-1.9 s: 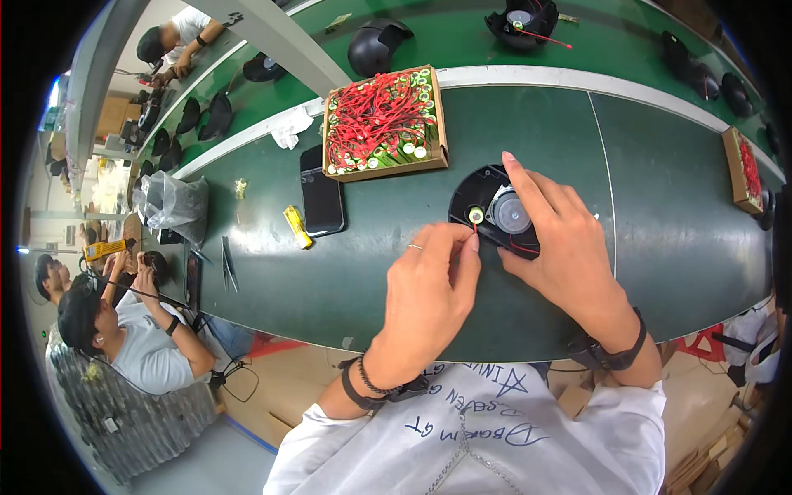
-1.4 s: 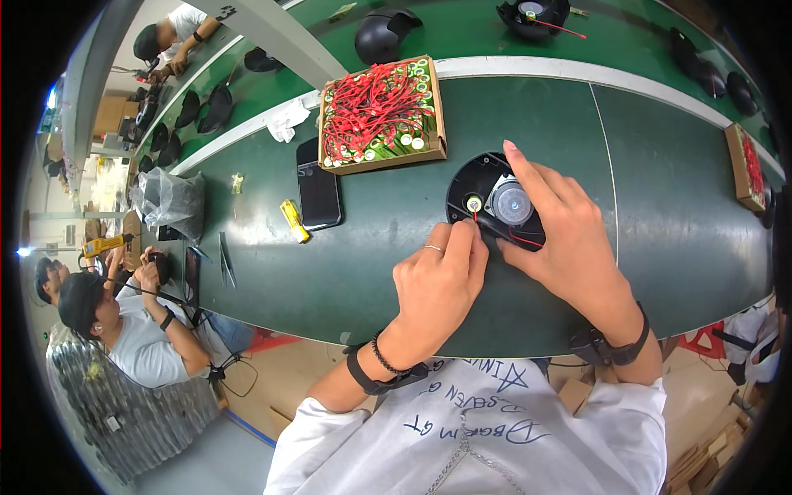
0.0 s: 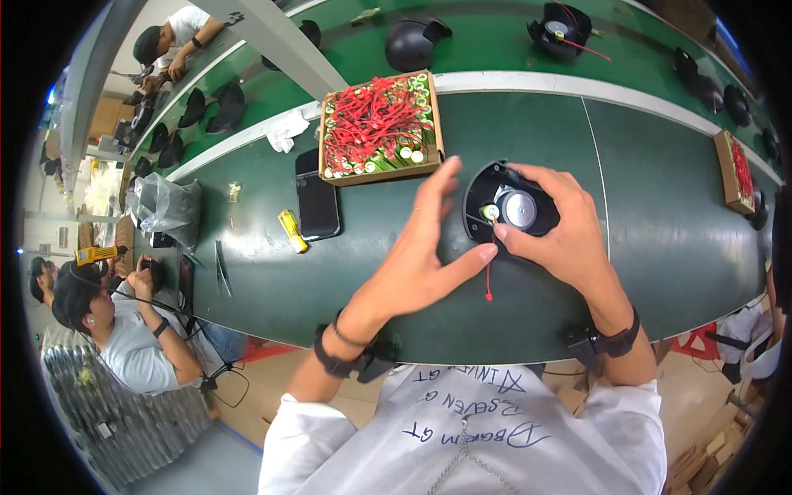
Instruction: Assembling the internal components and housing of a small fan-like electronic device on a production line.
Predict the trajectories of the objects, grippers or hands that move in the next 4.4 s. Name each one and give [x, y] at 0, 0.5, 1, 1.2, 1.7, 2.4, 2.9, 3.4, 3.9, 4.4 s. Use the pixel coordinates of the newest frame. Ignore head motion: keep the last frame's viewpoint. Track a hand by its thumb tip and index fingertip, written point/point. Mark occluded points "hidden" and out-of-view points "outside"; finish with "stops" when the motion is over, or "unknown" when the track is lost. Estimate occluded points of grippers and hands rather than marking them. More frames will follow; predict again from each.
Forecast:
black housing half with speaker: [510, 208] [537, 158] [523, 160] [517, 169] [463, 99] [445, 232] [523, 163] [553, 162] [552, 167] [528, 182]
black housing cover half: [415, 43] [415, 43] [415, 43] [415, 43] [415, 43] [465, 48] [572, 154] [589, 190] [561, 171] [568, 168]
green battery with red lead: [490, 213] [483, 202] [485, 220] [493, 229] [409, 172] hidden hidden hidden hidden hidden
left hand: [489, 252]/[458, 163] [499, 221]/[459, 142] [499, 222]/[441, 155] [505, 227]/[445, 165] [435, 185]/[390, 151] [492, 203]/[468, 167] [504, 199]/[490, 146] [506, 199]/[502, 152] [515, 200]/[512, 157] [516, 203]/[523, 157]
right hand: [506, 231]/[518, 172] [532, 217]/[533, 171] [537, 211]/[541, 199] [533, 210]/[539, 204] [488, 253]/[492, 241] [435, 28]/outside [593, 170]/[576, 103] [600, 256]/[601, 210] [536, 185]/[544, 147] [566, 200]/[542, 162]

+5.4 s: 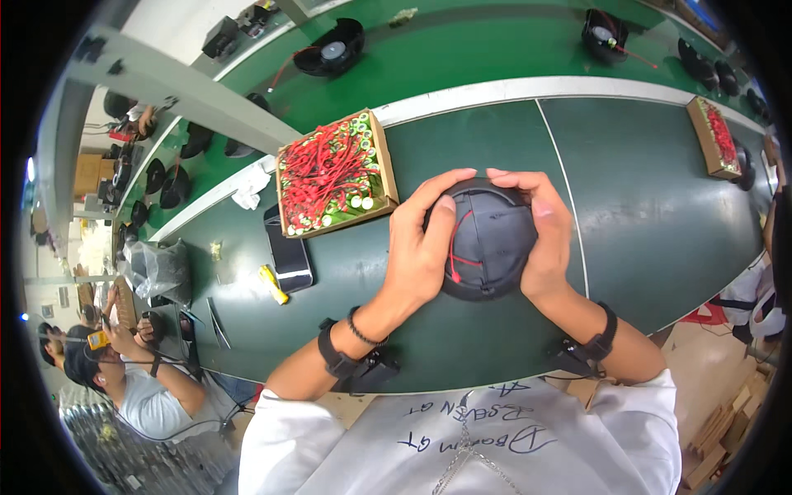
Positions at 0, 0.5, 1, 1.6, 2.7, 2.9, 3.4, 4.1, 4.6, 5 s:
black housing half with speaker: [463, 241] [447, 260] [426, 7] [484, 12] stops
black housing cover half: [507, 238] [499, 228] outside [514, 9] stops
black housing half with speaker: [330, 49] [330, 49] [347, 50] [402, 319] [418, 310] [421, 308] [451, 281] [453, 275] [457, 274] [461, 271]
green battery with red lead: hidden hidden hidden hidden [399, 128] [376, 70] [595, 83] [647, 115] [552, 206] [450, 283]
green battery with red lead: hidden hidden hidden hidden hidden hidden [441, 117] [487, 119] [430, 171] [430, 171]
left hand: [450, 200]/[471, 174] [448, 154]/[453, 128] [334, 58]/[319, 72] [424, 274]/[449, 252] [434, 329]/[387, 242] [439, 321]/[391, 239] [462, 302]/[420, 220] [461, 303]/[419, 222] [467, 299]/[418, 214] [474, 303]/[435, 220]
right hand: [540, 197]/[501, 183] [470, 244]/[521, 112] [441, 40]/outside [385, 141]/[385, 132] [385, 140]/[406, 115] [370, 53]/[384, 50] [559, 82]/[557, 78] [664, 111]/[662, 97] [552, 215]/[548, 182] [459, 294]/[463, 284]

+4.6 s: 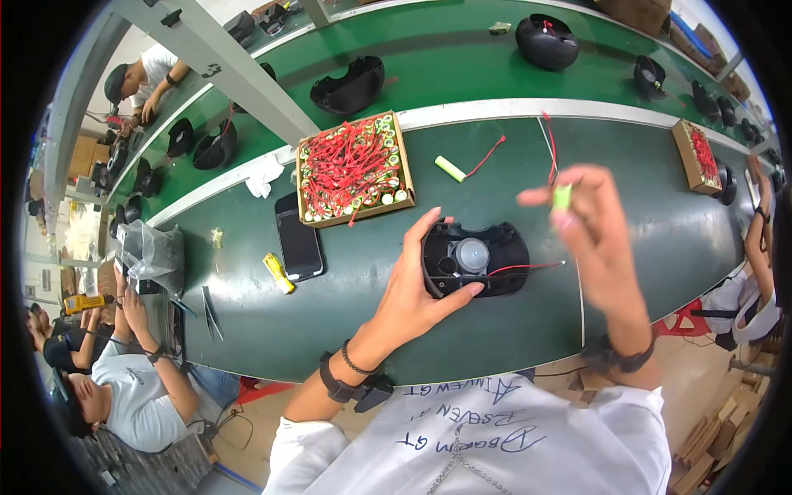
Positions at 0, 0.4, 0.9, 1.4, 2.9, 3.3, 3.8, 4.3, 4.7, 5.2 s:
black housing half with speaker: [475, 260] [482, 257] [470, 267] [447, 265] [454, 255] [459, 254] [463, 259] [465, 247] [439, 219] [438, 225]
green battery with red lead: [562, 199] [466, 270] [450, 282] [426, 274] [437, 255] [443, 265] [451, 269] [446, 251] [428, 243] [444, 262]
left hand: [477, 290]/[436, 208] [481, 295]/[453, 212] [452, 308]/[432, 226] [412, 288]/[398, 282] [435, 284]/[436, 280] [445, 299]/[445, 292] [449, 313]/[443, 295] [464, 273]/[436, 200] [448, 250]/[377, 183] [456, 257]/[393, 211]
right hand: [562, 207]/[559, 180] [473, 281]/[479, 271] [474, 301]/[465, 229] [459, 290]/[454, 225] [460, 277]/[471, 209] [445, 278]/[463, 207] [463, 285]/[463, 222] [471, 280]/[470, 184] [487, 237]/[478, 221] [483, 232]/[482, 220]

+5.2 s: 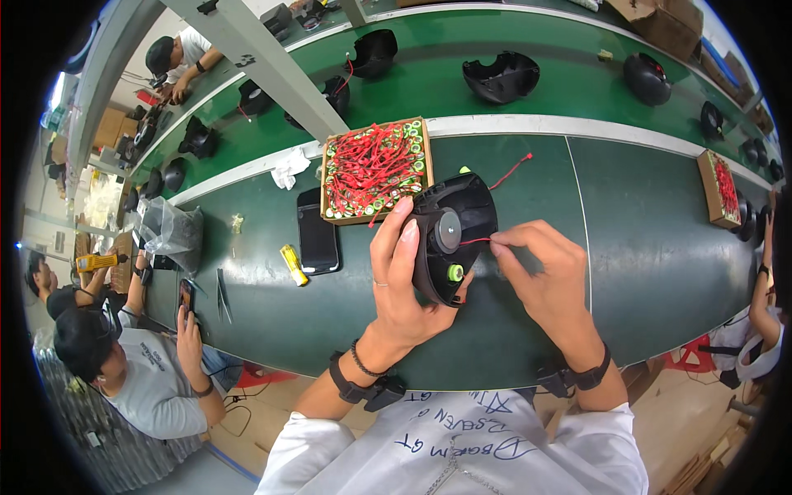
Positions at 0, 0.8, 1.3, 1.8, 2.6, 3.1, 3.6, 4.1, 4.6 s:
black housing half with speaker: [453, 235] [435, 215] [462, 238] [496, 257] [513, 242] [515, 237] [518, 231] [538, 140] [530, 48]
black housing cover half: [501, 78] [501, 78] [501, 78] [539, 82] [557, 233] [550, 191] [555, 188] [578, 137] [551, 49]
black housing half with speaker: [329, 99] [329, 99] [329, 99] [329, 99] [329, 99] [329, 99] [329, 99] [329, 99] [411, 74]
green battery with red lead: [455, 272] [399, 216] [424, 212] hidden hidden hidden hidden hidden hidden
left hand: [468, 268]/[410, 217] [421, 225]/[378, 200] [418, 228]/[420, 207] [509, 242]/[491, 206] [515, 241]/[523, 202] [510, 244]/[525, 208] [513, 231]/[530, 208] [508, 123]/[492, 84] [410, 110]/[378, 71]
right hand: [498, 247]/[497, 234] [463, 281]/[465, 275] [467, 314]/[493, 309] [547, 62]/[566, 67] [556, 205]/[540, 207] [571, 209]/[542, 212] [569, 224]/[555, 209] [539, 208]/[583, 102] [525, 74]/[565, 36]

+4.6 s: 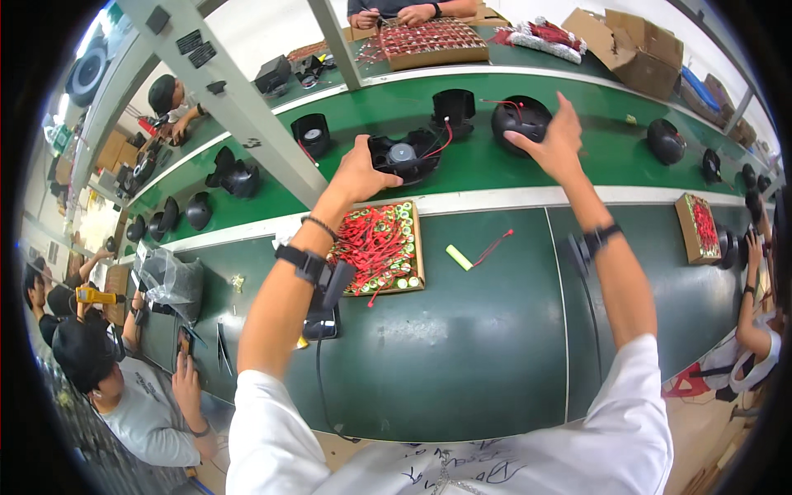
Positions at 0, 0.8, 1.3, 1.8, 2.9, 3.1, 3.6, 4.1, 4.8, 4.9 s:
black housing half with speaker: [514, 125] [598, 138] stops
black housing cover half: [533, 123] [614, 138] stops
black housing half with speaker: [403, 155] [482, 303] [495, 297] [490, 306] [468, 295] [472, 293] [487, 291] [492, 285] [466, 272] [466, 270]
green battery with red lead: [459, 257] [546, 256] [469, 317] [464, 319] [456, 308] [458, 305] [471, 299] [481, 289] [473, 298] [472, 295]
left hand: [402, 186]/[373, 144] [469, 339]/[447, 268] [482, 336]/[460, 266] [467, 345]/[461, 265] [458, 333]/[455, 328] [454, 331]/[455, 327] [451, 340]/[462, 323] [486, 312]/[475, 252] [479, 301]/[440, 254] [481, 299]/[437, 258]
right hand: [509, 146]/[547, 104] [546, 263]/[529, 242] [475, 325]/[480, 317] [480, 341]/[468, 313] [468, 324]/[470, 261] [470, 321]/[475, 259] [478, 320]/[492, 255] [478, 310]/[514, 235] [502, 297]/[505, 292] [494, 297]/[499, 294]

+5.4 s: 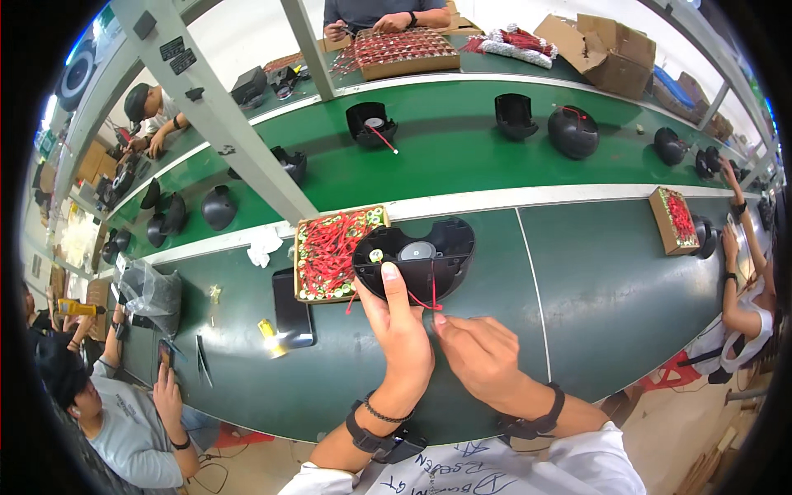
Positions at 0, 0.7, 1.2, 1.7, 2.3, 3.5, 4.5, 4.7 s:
black housing half with speaker: [415, 257] [473, 295] [464, 307] [465, 306] [476, 309] [480, 322] [485, 315] [475, 324]
black housing cover half: [515, 116] [530, 117] [490, 134] [479, 131] [505, 178] [517, 312] [521, 312] [519, 324]
green battery with red lead: [376, 256] [455, 265] hidden hidden hidden hidden hidden hidden
left hand: [386, 266]/[380, 248] [456, 279]/[436, 251] [466, 291]/[447, 263] [472, 292]/[454, 261] [477, 292]/[461, 258] [491, 306]/[496, 279] [466, 285]/[482, 270] [444, 271]/[480, 260]
right hand: [444, 334]/[441, 322] [528, 126]/[550, 111] [503, 135]/[519, 105] [475, 159]/[478, 107] [517, 172]/[499, 139] [521, 274]/[510, 280] [498, 340]/[526, 274] [477, 381]/[536, 281]

